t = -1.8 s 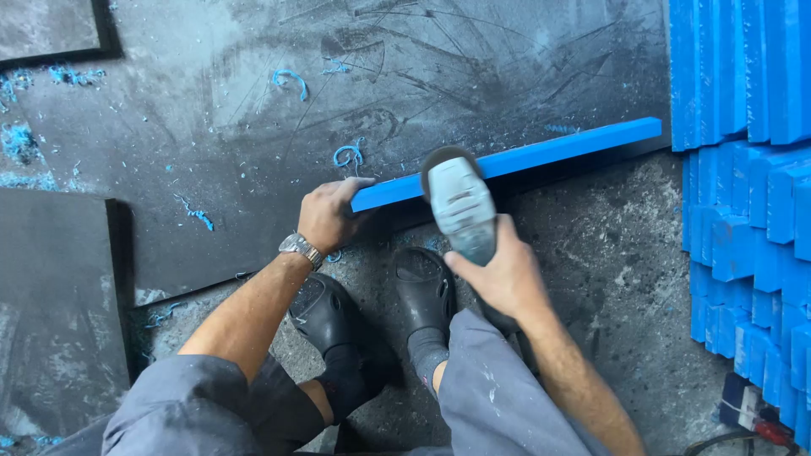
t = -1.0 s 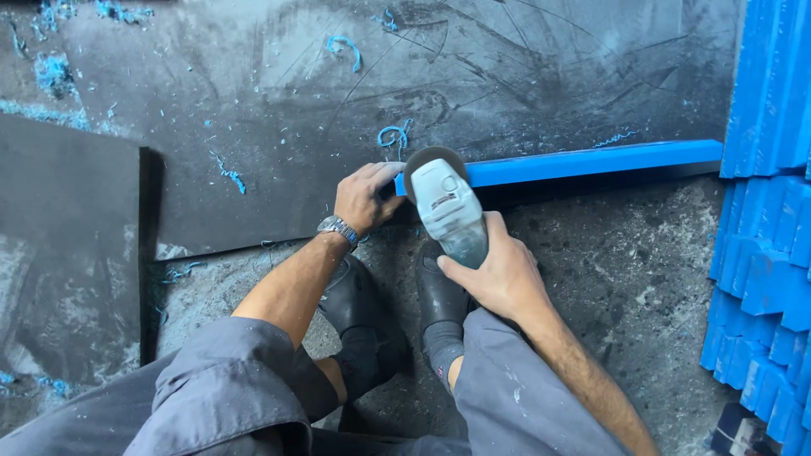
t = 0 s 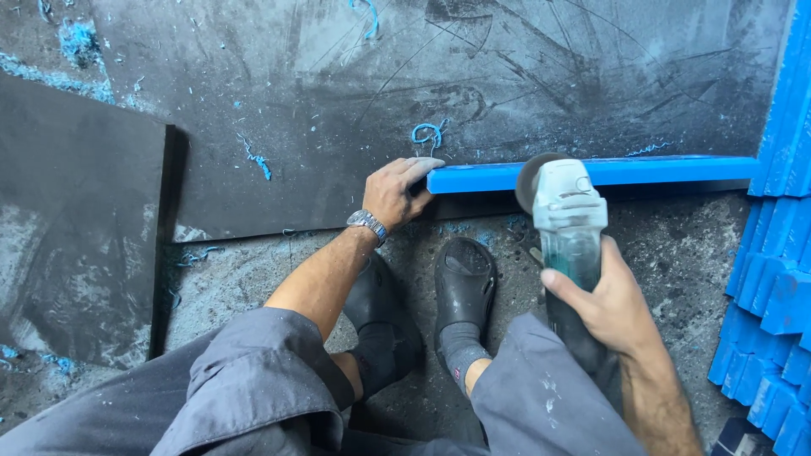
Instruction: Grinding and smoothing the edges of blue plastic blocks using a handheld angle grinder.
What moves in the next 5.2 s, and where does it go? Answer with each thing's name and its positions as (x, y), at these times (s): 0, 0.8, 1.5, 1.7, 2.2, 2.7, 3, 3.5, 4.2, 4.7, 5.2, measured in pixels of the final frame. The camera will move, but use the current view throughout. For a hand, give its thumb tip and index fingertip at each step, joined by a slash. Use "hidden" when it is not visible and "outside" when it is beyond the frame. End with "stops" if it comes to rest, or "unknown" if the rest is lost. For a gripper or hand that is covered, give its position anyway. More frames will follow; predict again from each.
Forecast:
angle grinder: (570, 241) (686, 253) (569, 244) (556, 244) (712, 232) (750, 266) (770, 310) outside outside (810, 444) (796, 450)
blue plastic block: (593, 172) (600, 174) (553, 156) (551, 158) (550, 157) (566, 37) outside outside outside stops
left hand: (433, 188)/(440, 161) (438, 188)/(448, 160) (420, 186)/(421, 152) (418, 190)/(421, 155) (417, 185)/(418, 153) (438, 144)/(427, 104) (765, 101)/outside outside (733, 325)/outside (739, 327)/outside (756, 345)/outside
right hand: (543, 274)/(569, 245) (668, 266)/(671, 251) (552, 279)/(572, 230) (544, 283)/(561, 231) (702, 240)/(693, 225) (729, 292)/(709, 262) (731, 343)/(742, 295) outside outside/(792, 433) outside/(786, 421) outside/(770, 421)

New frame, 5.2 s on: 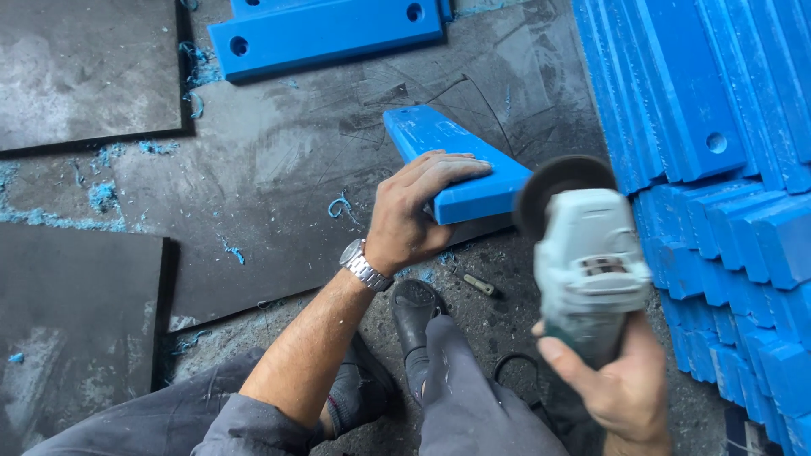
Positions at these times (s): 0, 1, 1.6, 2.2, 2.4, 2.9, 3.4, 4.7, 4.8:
angle grinder: (588, 298) (530, 308) (620, 347) (702, 320) (711, 322) (602, 308) (581, 287) (569, 268) (568, 269)
blue plastic block: (454, 152) (448, 152) (476, 159) (487, 165) (483, 156) (448, 133) (412, 201) (430, 212) (430, 211)
left hand: (481, 215)/(482, 166) (481, 220)/(481, 171) (508, 221)/(524, 182) (510, 235)/(528, 195) (503, 205)/(506, 163) (445, 163)/(439, 121) (447, 204)/(454, 185) (386, 246)/(395, 210) (387, 245)/(395, 210)
right hand: (543, 346)/(573, 290) (516, 368)/(547, 294) (603, 413)/(619, 331) (686, 356)/(671, 315) (707, 374)/(690, 313) (590, 340)/(595, 306) (572, 315)/(574, 288) (544, 296)/(572, 266) (543, 294)/(568, 266)

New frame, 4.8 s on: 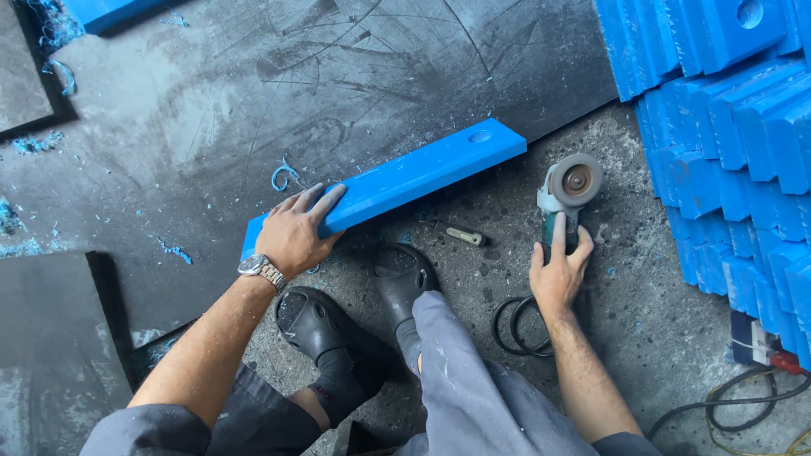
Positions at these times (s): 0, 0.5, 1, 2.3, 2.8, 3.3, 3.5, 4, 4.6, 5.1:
angle grinder: (563, 218) (562, 243) stops
blue plastic block: (387, 186) (391, 200) (378, 205) outside outside outside outside outside outside hidden
blue plastic block: (732, 19) (732, 19) (732, 19) (732, 19) (732, 19) outside outside (435, 156) (306, 241) (261, 122)
small deburring knife: (465, 236) (465, 236) (465, 236) (418, 251) (546, 186) (693, 23) (684, 4) (576, 228) (412, 220) (368, 96)
left hand: (341, 232)/(341, 185) (349, 239)/(341, 190) (353, 258)/(336, 192) (271, 3)/outside (390, 207)/(384, 198) (412, 216)/(404, 206) (419, 217)/(411, 209) (317, 173)/(345, 158) (246, 240)/(250, 261) (193, 131)/(204, 141)
right hand: (534, 246)/(563, 215) (474, 231)/(498, 212) (483, 198)/(486, 198) (411, 261)/(418, 246) (524, 178)/(532, 178) (671, 54)/outside (643, 48)/outside (534, 269)/(527, 196) (433, 228)/(393, 200) (396, 98)/(366, 75)

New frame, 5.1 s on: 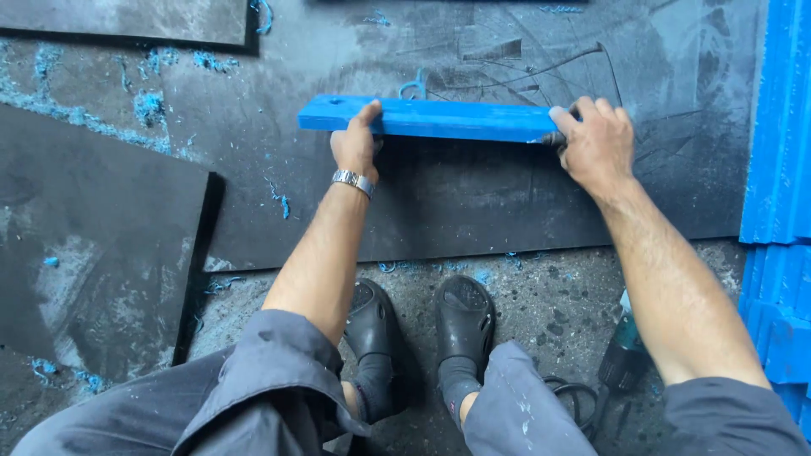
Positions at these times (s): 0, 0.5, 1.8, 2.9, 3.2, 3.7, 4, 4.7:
angle grinder: (626, 345) (626, 345) (626, 345) (734, 275) (702, 265) (686, 259) (673, 257) (651, 254)
blue plastic block: (437, 120) (477, 185) (504, 188) stops
small deburring knife: (551, 139) (585, 202) (594, 281) stops
left hand: (376, 103)/(372, 114) (409, 205)/(403, 217) (453, 203)/(445, 184) (487, 202)/(483, 183) stops
right hand: (566, 149)/(553, 120) (591, 217)/(583, 177) (594, 341)/(632, 340) (727, 318)/(696, 279) (664, 280)/(680, 267) (652, 273)/(672, 259) (642, 271)/(663, 257) (623, 274)/(646, 259)

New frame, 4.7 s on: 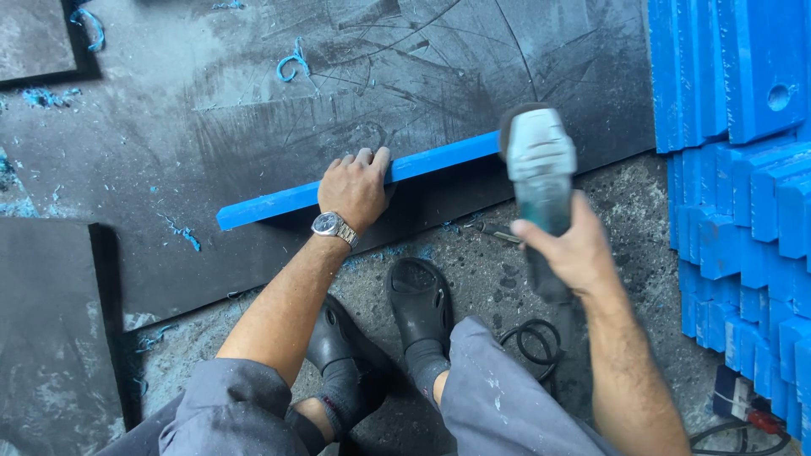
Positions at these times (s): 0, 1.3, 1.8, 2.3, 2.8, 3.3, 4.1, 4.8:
angle grinder: (542, 196) (583, 207) (498, 213) (458, 224) (483, 228) (439, 232) (429, 245) (501, 227)
blue plastic block: (383, 174) (445, 174) (455, 170) (457, 165) (456, 169) (449, 163) stops
left hand: (387, 180)/(380, 163) (371, 203)/(372, 183) (360, 200)/(360, 183) (327, 216)/(329, 191) (334, 218)/(327, 192) (328, 211)/(321, 187) stops
right hand: (520, 223)/(543, 201) (557, 225)/(574, 209) (475, 256)/(498, 210) (441, 259)/(467, 214) (462, 260)/(487, 217) (423, 274)/(445, 223) (419, 293)/(433, 233) (484, 250)/(496, 215)

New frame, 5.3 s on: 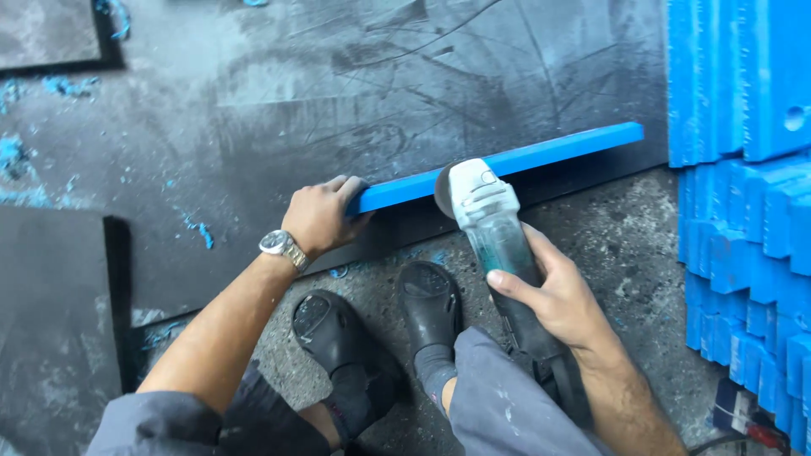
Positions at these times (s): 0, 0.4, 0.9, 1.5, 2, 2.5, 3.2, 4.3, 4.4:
angle grinder: (499, 251) (674, 192) (630, 239) (710, 333) (777, 378) (736, 383) (746, 359) (719, 353) (693, 357)
blue plastic block: (497, 166) (495, 162) (464, 117) (685, 173) (655, 169) (710, 181) (665, 159) (655, 158) (646, 150)
left hand: (366, 214)/(361, 191) (358, 211)/(354, 189) (349, 144)/(311, 119) (615, 263)/(731, 221) (631, 265)/(713, 227) (658, 244)/(723, 203) (650, 238)/(706, 203) (658, 239)/(715, 202) (660, 240)/(711, 201)
right hand: (494, 277)/(503, 222) (671, 187)/(667, 180) (627, 253)/(607, 235) (654, 372)/(671, 316) (690, 411)/(721, 362) (675, 433)/(705, 368) (665, 393)/(726, 348) (644, 395)/(702, 335) (616, 409)/(689, 346)

